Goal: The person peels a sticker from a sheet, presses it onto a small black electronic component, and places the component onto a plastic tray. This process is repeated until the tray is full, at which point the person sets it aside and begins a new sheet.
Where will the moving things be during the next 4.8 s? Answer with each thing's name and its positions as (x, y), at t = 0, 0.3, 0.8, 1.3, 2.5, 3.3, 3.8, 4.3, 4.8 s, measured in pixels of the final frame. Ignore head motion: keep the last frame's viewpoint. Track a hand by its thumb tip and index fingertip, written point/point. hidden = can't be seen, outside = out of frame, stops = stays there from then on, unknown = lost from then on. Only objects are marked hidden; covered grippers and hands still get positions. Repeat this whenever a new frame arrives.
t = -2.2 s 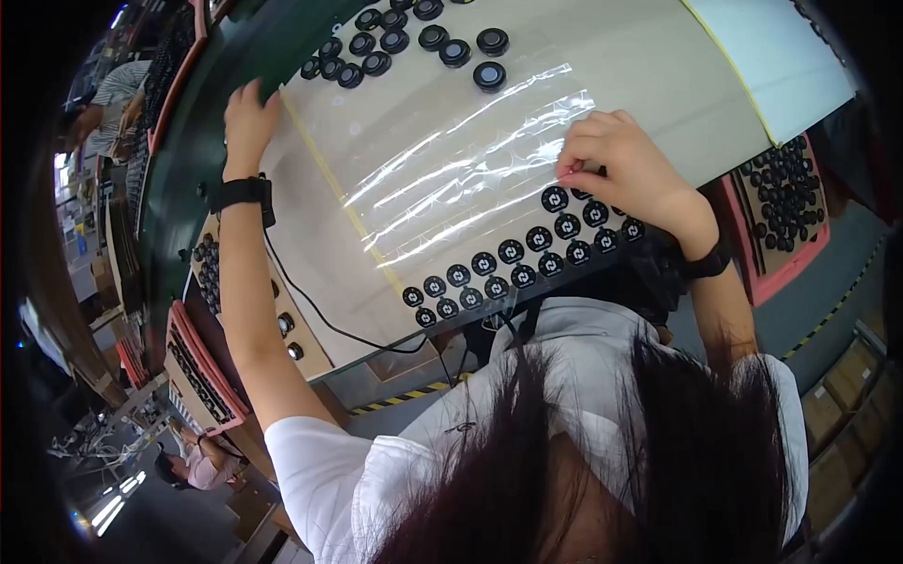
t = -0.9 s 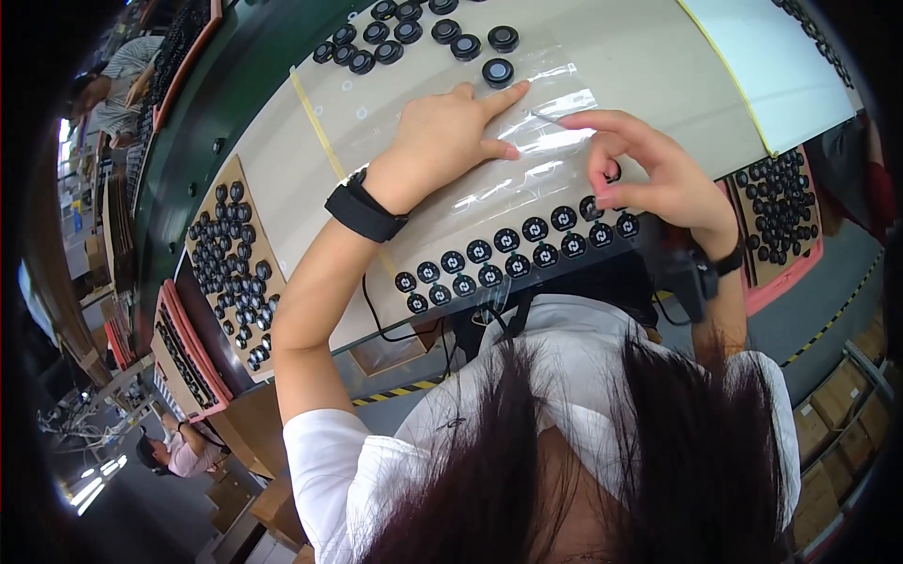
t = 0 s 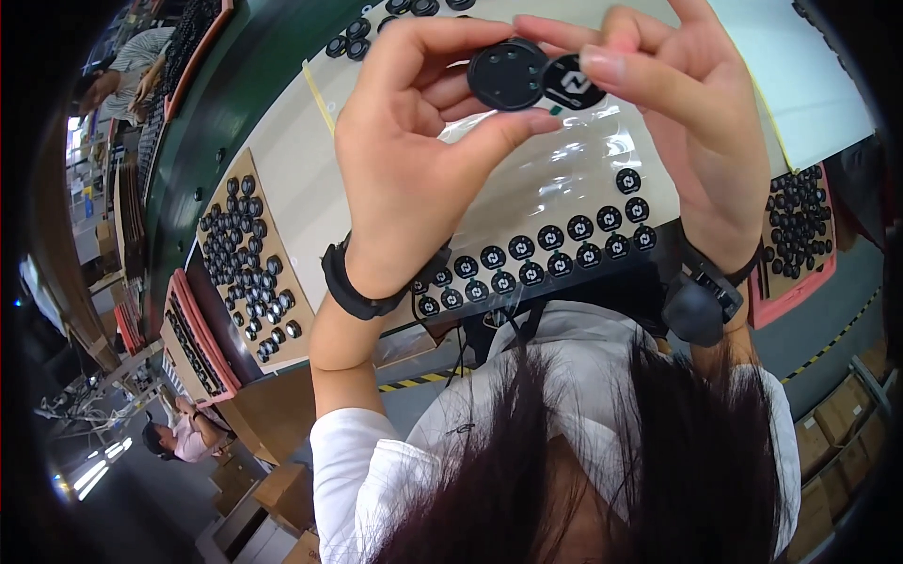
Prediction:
round black component: (506, 75) (503, 96) (497, 93) (496, 82) (222, 119) (222, 119) (222, 119) (222, 119) hidden
round black component: hidden hidden hidden hidden (456, 29) (469, 86) (471, 88) (489, 139) (338, 114)
round black logo sticker: hidden hidden hidden hidden (591, 57) (487, 90) (474, 90) (492, 142) hidden
round black logo sticker: (573, 82) (516, 99) (502, 98) (500, 86) hidden hidden hidden hidden hidden
left hand: (537, 113)/(493, 35) (524, 133)/(466, 49) (526, 128)/(464, 51) (519, 117)/(456, 42) (516, 63)/(489, 45) (505, 138)/(454, 54) (486, 123)/(425, 44) (463, 156)/(463, 95) (302, 76)/(286, 66)
right hand: (656, 126)/outside (509, 61)/outside (502, 63)/outside (577, 62)/outside (616, 117)/(611, 70) (512, 69)/(532, 74) (480, 56)/(502, 52) (548, 98)/(562, 62) (640, 178)/(638, 162)

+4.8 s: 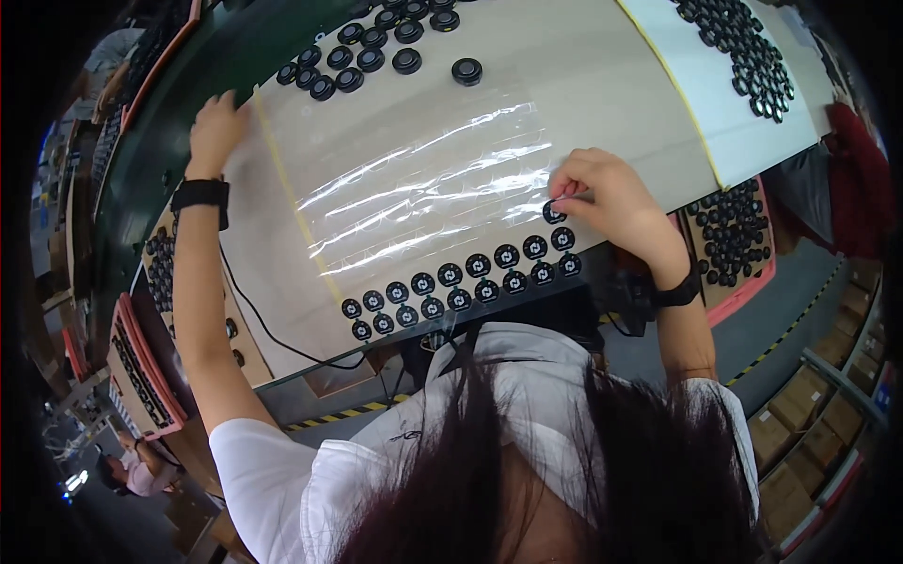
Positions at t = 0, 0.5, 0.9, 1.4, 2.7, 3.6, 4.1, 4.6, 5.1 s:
round black component: (277, 155) (146, 153) (146, 153) (146, 153) (146, 153) hidden hidden hidden hidden
round black component: (467, 70) (467, 70) (471, 68) (463, 79) (412, 164) (426, 199) hidden hidden hidden
round black logo sticker: (555, 211) (558, 212) (602, 225) (588, 154) (356, 229) (439, 196) hidden hidden hidden
bunch of round black components: hidden hidden hidden hidden hidden (803, 83) (742, 86) (681, 66) (546, 64)
left hand: (245, 102)/(231, 91) (475, 219)/(472, 147) (489, 86)/(456, 51) (481, 100)/(476, 53) (453, 195)/(365, 144) (423, 207)/(401, 155) (206, 146)/(201, 130) (235, 125)/(220, 107) (221, 159)/(201, 135)
right hand: (564, 205)/(563, 190) (565, 197)/(567, 188) (593, 234)/(613, 221) (598, 156)/(621, 158) (392, 156)/(445, 168) (458, 192)/(512, 32) (751, 79)/(769, 81) (681, 58)/(699, 43) (579, 10)/outside

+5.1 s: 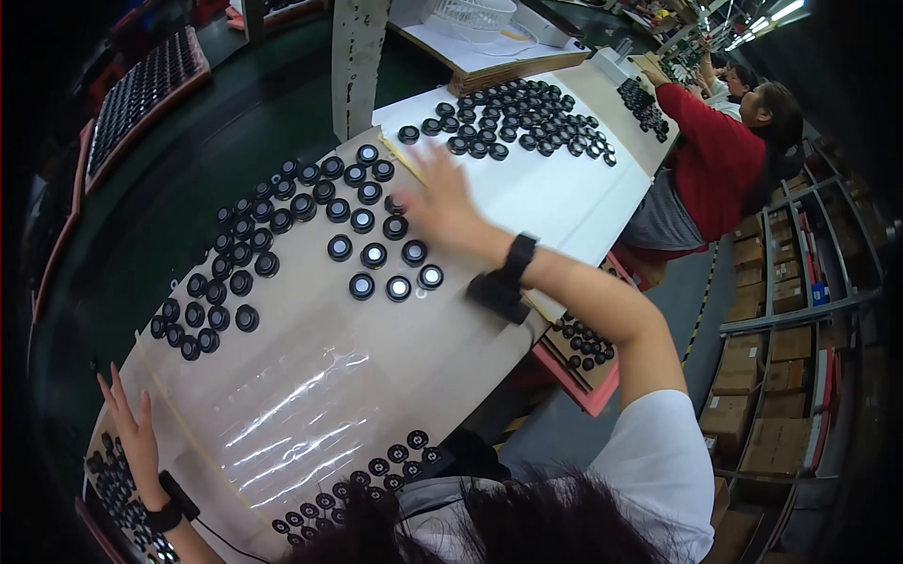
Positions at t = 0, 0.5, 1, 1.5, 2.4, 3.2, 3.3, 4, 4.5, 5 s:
clear plastic sticker sheet: (310, 437) (310, 437) (310, 437) (310, 437) (310, 437) (347, 516) (337, 508) (317, 448) (313, 438) (325, 447)
bunch of round black components: (553, 130) (551, 133) (466, 196) (382, 253) stops
left hand: (135, 392)/(111, 365) (149, 489)/(120, 474) unknown
right hand: (397, 192)/(412, 148) (527, 126)/(542, 112) (459, 207)/(459, 165) (509, 226)/(502, 159) (446, 348)/(434, 304) (412, 490)/(386, 493) (413, 493)/(387, 500) (393, 439)/(384, 437) (368, 408)/(382, 398) (385, 419)/(405, 408)

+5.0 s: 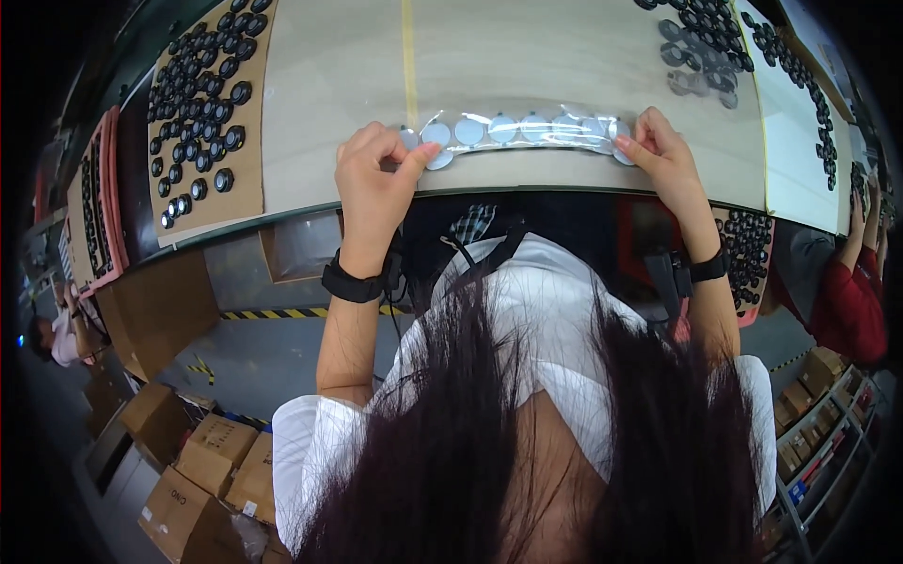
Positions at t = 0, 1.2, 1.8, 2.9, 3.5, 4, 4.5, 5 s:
clear plastic sticker sheet: (519, 124) (505, 96) (521, 106) (559, 67) stops
round black logo sticker: hidden hidden hidden (568, 115) (584, 24) (732, 12) hidden hidden
round black logo sticker: hidden hidden hidden hidden (599, 101) (682, 64) (691, 12) (670, 2)
left hand: (429, 148)/(397, 166) (484, 228)/(492, 166) (378, 178)/(343, 135) (524, 60)/(550, 14) (517, 47)/(550, 4) (585, 1)/outside (661, 9)/outside (660, 8)/outside
right hand: (616, 140)/(643, 147) (578, 222)/(579, 164) (660, 163)/(670, 115) (569, 105)/(573, 98) (606, 102)/(597, 46) (697, 71)/(727, 27) (712, 9)/outside outside

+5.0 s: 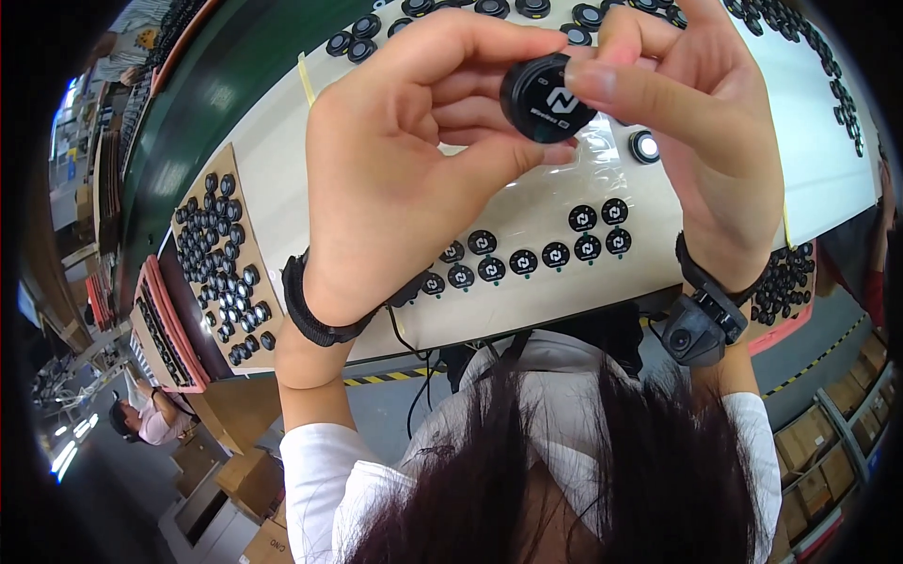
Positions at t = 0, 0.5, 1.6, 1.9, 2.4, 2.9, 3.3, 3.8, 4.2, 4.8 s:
round black component: (543, 97) (518, 74) (206, 133) stops
round black component: hidden hidden (445, 32) (471, 98) (479, 114) (459, 106) (459, 122) (260, 138) (159, 172) (159, 172)
round black logo sticker: hidden hidden (545, 79) (543, 95) (492, 112) (464, 110) (464, 127) hidden hidden hidden
round black logo sticker: (557, 102) (523, 80) hidden hidden hidden hidden hidden hidden hidden hidden
round black logo sticker: hidden hidden (480, 240) (480, 240) (480, 240) (480, 240) (480, 240) (489, 239) (429, 203) (395, 210)
left hand: (543, 130)/(532, 38) (528, 126)/(518, 32) (438, 74)/(445, 46) (480, 137)/(495, 65) (487, 155)/(450, 59) (481, 134)/(426, 53) (460, 147)/(444, 65) (295, 77)/(279, 62) (409, 185)/(363, 164) (406, 180)/(370, 156)
right hand: (574, 72)/outside (544, 102)/outside (567, 82)/(574, 68) (555, 76)/(581, 92) (486, 83)/(528, 107) (460, 64)/(485, 92) (482, 58)/outside (493, 230)/(498, 219) (489, 259)/(457, 226) (473, 289)/(415, 220)

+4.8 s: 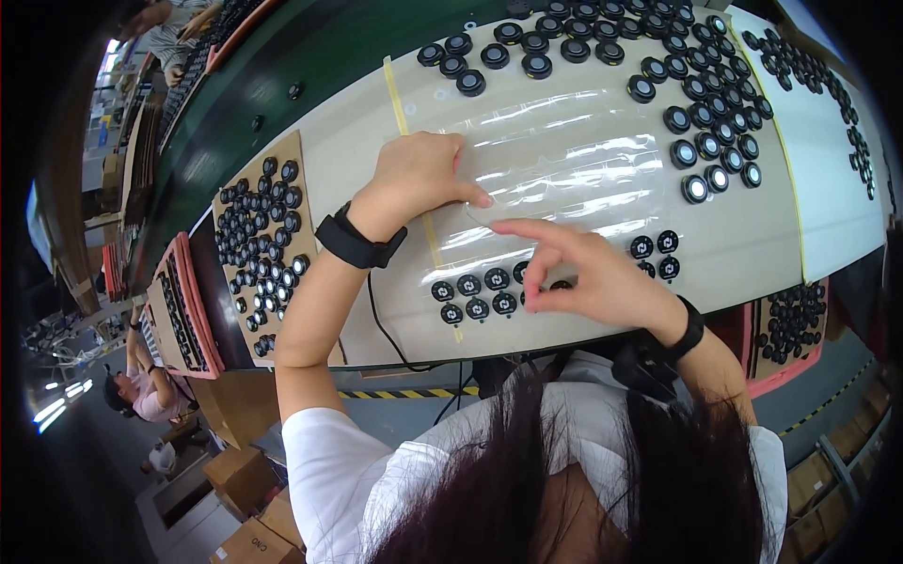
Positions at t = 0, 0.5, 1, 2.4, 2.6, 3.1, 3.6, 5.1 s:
round black component: (470, 82) (469, 72) (478, 164) (447, 73) (451, 73) (543, 118) (540, 123) (317, 69)
round black logo sticker: (477, 219) (523, 155) hidden (620, 29) (604, 28) hidden hidden (558, 74)
round black logo sticker: (523, 272) (523, 272) (520, 273) (604, 131) (590, 137) (560, 124) (551, 129) hidden
left hand: (474, 195)/(443, 167) (475, 93)/(478, 74) (491, 175)/(487, 149) (446, 72)/(419, 53) (469, 84)/(452, 62) (550, 158)/(540, 71) (538, 153)/(523, 72) (442, 59)/(418, 42)
right hand: (539, 301)/(494, 230) (560, 237)/(542, 160) (533, 286)/(489, 206) (621, 123)/(625, 51) (612, 124)/(616, 50) (586, 97)/(599, 15) (588, 109)/(609, 10) (586, 118)/(579, 87)

